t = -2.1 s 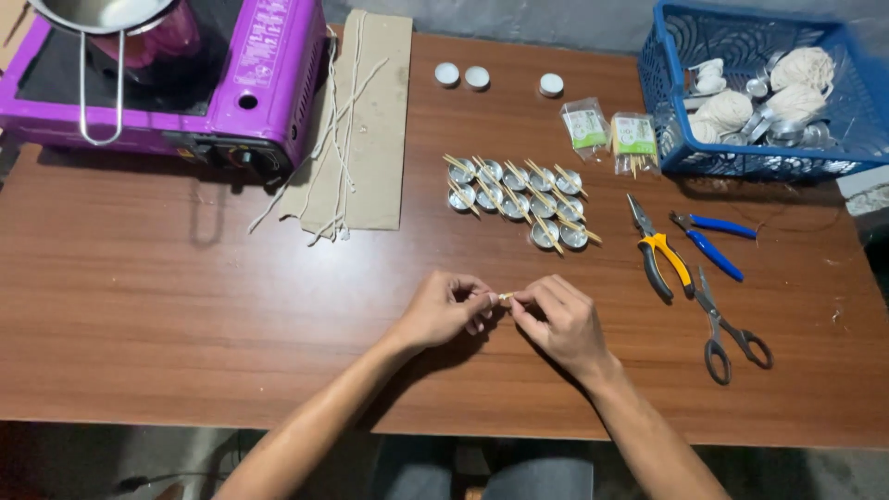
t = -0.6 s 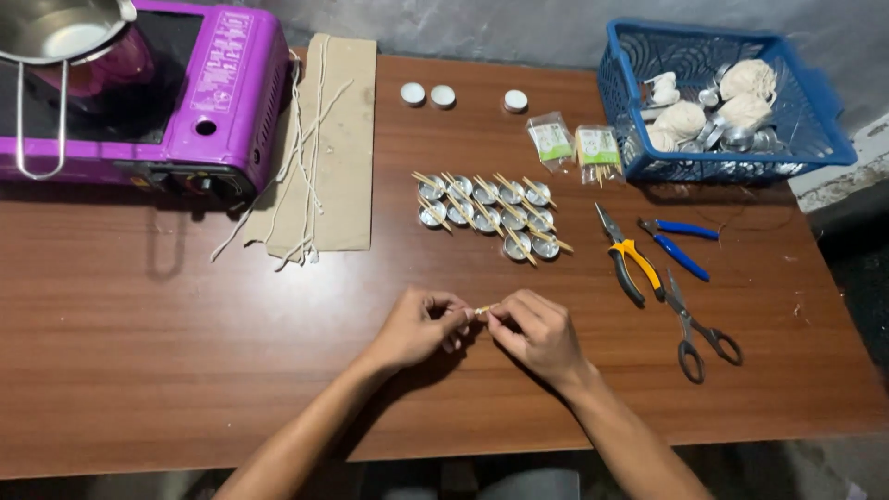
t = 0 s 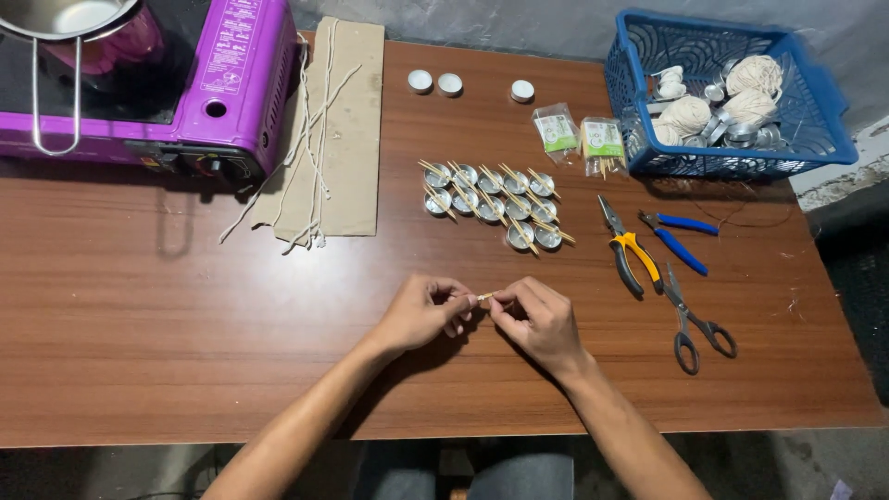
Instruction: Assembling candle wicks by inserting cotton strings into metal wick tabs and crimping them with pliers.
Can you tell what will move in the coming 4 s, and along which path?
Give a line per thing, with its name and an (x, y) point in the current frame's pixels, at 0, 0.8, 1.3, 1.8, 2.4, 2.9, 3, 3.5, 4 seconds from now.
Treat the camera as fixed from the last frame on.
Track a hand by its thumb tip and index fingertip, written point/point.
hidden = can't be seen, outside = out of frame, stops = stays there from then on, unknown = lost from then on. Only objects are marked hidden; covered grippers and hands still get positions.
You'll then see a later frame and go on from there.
wooden toothpicks with cotton wick: (482, 297) (482, 295) (475, 287) (477, 290) (481, 292) (480, 291) (480, 291) (465, 273) (475, 281)
blue-handled wire cutters: (674, 233) (674, 233) (674, 233) (674, 233) (675, 232) (692, 233) (695, 237) (559, 277) (536, 286)
left hand: (472, 302)/(478, 305) (472, 299)/(477, 303) (470, 291)/(473, 294) (469, 293)/(473, 294) (470, 294)/(474, 295) (471, 294)/(475, 294) (469, 293)/(474, 292) (459, 276)/(461, 274) (465, 283)/(469, 283)
right hand: (491, 299)/(497, 302) (487, 301)/(494, 305) (613, 265)/(626, 264) (685, 285)/(694, 278) (672, 253)/(682, 241) (692, 250)/(701, 252) (695, 255)/(705, 258) (554, 285)/(569, 284) (528, 296)/(555, 297)

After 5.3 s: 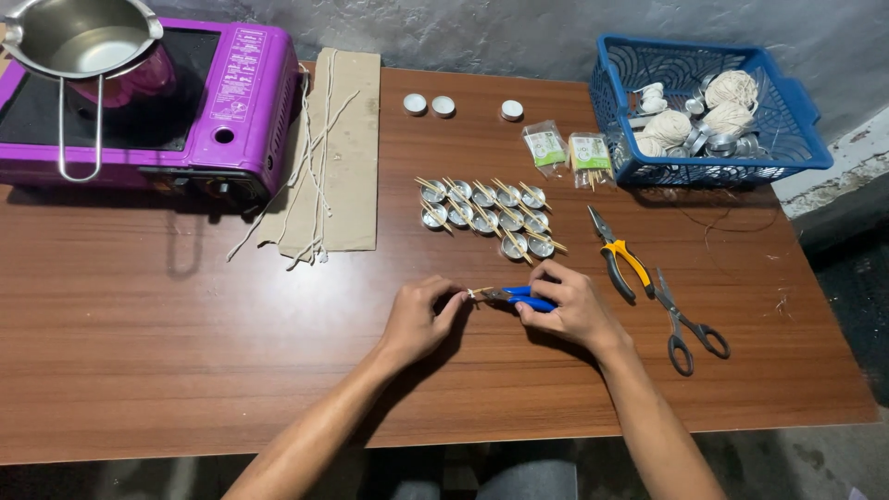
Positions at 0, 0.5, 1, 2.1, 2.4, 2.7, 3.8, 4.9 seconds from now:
blue-handled wire cutters: (521, 296) (520, 297) (520, 296) (588, 278) (645, 259) (671, 254) (663, 252) (662, 265)
right hand: (518, 304)/(541, 307) (514, 304)/(538, 307) (516, 303)/(539, 309) (578, 280)/(601, 296) (635, 258)/(653, 283) (659, 252)/(673, 274) (661, 248)/(678, 251) (489, 303)/(490, 298)

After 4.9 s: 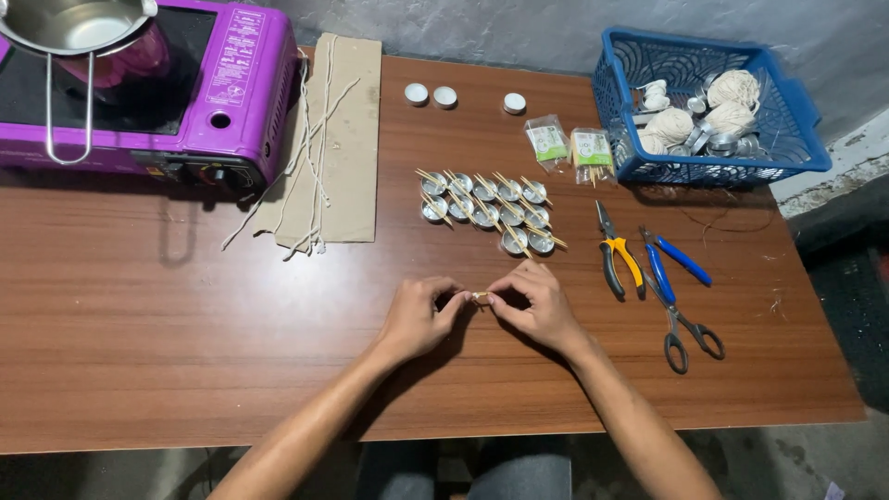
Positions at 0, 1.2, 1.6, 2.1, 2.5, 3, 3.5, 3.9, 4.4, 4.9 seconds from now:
wooden toothpicks with cotton wick: (476, 294) (465, 285) (466, 285) (461, 272) stops
yellow and black needle-nose pliers: (615, 249) (611, 246) (585, 293) (521, 313) (499, 311) stops
left hand: (467, 295)/(467, 297) (456, 286)/(460, 287) (458, 291)/(464, 292) (453, 275)/(457, 280) stops
right hand: (489, 298)/(490, 293) (607, 257)/(622, 262) (601, 308)/(590, 329) (531, 336)/(505, 336) (508, 330)/(494, 344) (507, 330)/(494, 346) (505, 327)/(510, 347) (503, 322)/(494, 339) (501, 311)/(497, 338) (500, 312)/(496, 338)

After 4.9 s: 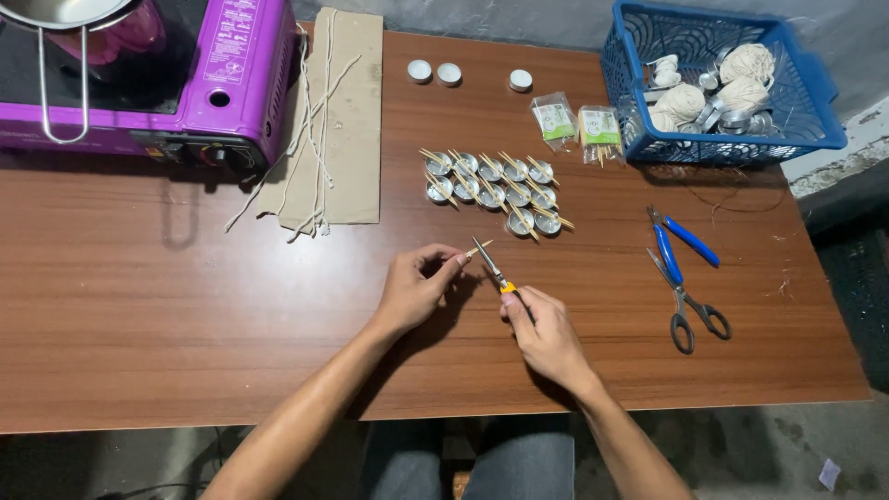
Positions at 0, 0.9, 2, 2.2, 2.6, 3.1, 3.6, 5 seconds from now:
wooden toothpicks with cotton wick: (471, 251) (470, 253) (471, 254) (471, 256) (470, 252) (468, 253) (471, 255) (487, 281)
yellow and black needle-nose pliers: (508, 289) (507, 288) (505, 286) (505, 290) (509, 284) (572, 263) (626, 232) (631, 223)
left hand: (462, 261)/(469, 259) (463, 261)/(469, 260) (463, 263)/(470, 260) (464, 264)/(471, 260) (460, 261)/(467, 258) (461, 263)/(467, 259) (464, 266)/(469, 263) (476, 281)/(477, 283)
right hand: (508, 293)/(504, 319) (509, 294)/(502, 315) (510, 290)/(504, 314) (509, 290)/(504, 313) (514, 285)/(502, 304) (575, 267)/(562, 284) (612, 234)/(630, 247) (498, 283)/(498, 279)

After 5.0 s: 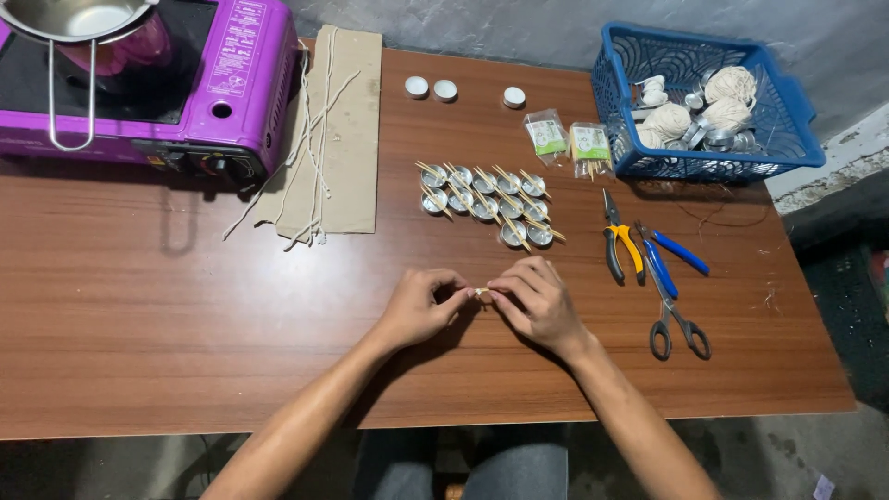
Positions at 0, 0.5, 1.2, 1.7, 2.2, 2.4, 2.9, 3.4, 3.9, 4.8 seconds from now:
wooden toothpicks with cotton wick: (481, 290) (483, 290) (487, 289) (486, 287) (483, 283) (479, 279) (474, 275) stops
left hand: (470, 291)/(471, 292) (473, 293)/(474, 289) (473, 294)/(474, 290) (470, 294)/(472, 294) (469, 294)/(473, 289) (468, 288)/(472, 284) (463, 285)/(470, 278) stops
right hand: (491, 292)/(492, 289) (494, 290)/(490, 288) (498, 288)/(496, 285) (499, 288)/(496, 284) (500, 289)/(500, 274) (520, 274)/(524, 261) (631, 191)/(647, 185) (630, 169)/(649, 148) (666, 129)/(675, 143) (645, 135)/(683, 139)

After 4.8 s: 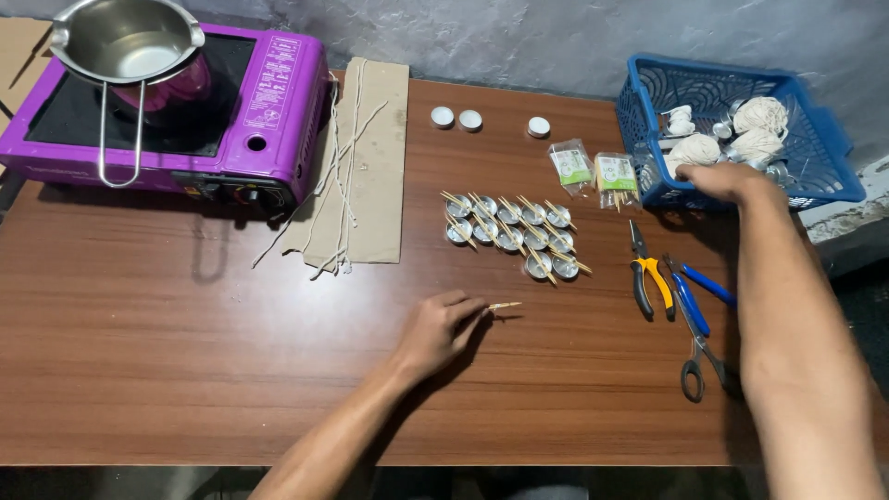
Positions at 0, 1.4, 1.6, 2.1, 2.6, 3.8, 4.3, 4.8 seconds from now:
wooden toothpicks with cotton wick: (496, 306) (474, 277) (476, 277) (485, 285) (495, 283) (513, 261) stops
left hand: (490, 314)/(493, 304) (467, 289)/(470, 282) (468, 289)/(471, 283) (474, 298)/(480, 289) (477, 297)/(475, 274) (476, 293)/(475, 286) (468, 289)/(470, 270) (432, 301)/(440, 317)
right hand: (674, 165)/(712, 169) (514, 288)/(503, 289) (514, 283)/(504, 283) (511, 289)/(508, 279) (520, 287)/(517, 285) (533, 279)/(534, 276) (539, 272)/(544, 271) (570, 264)/(573, 265)

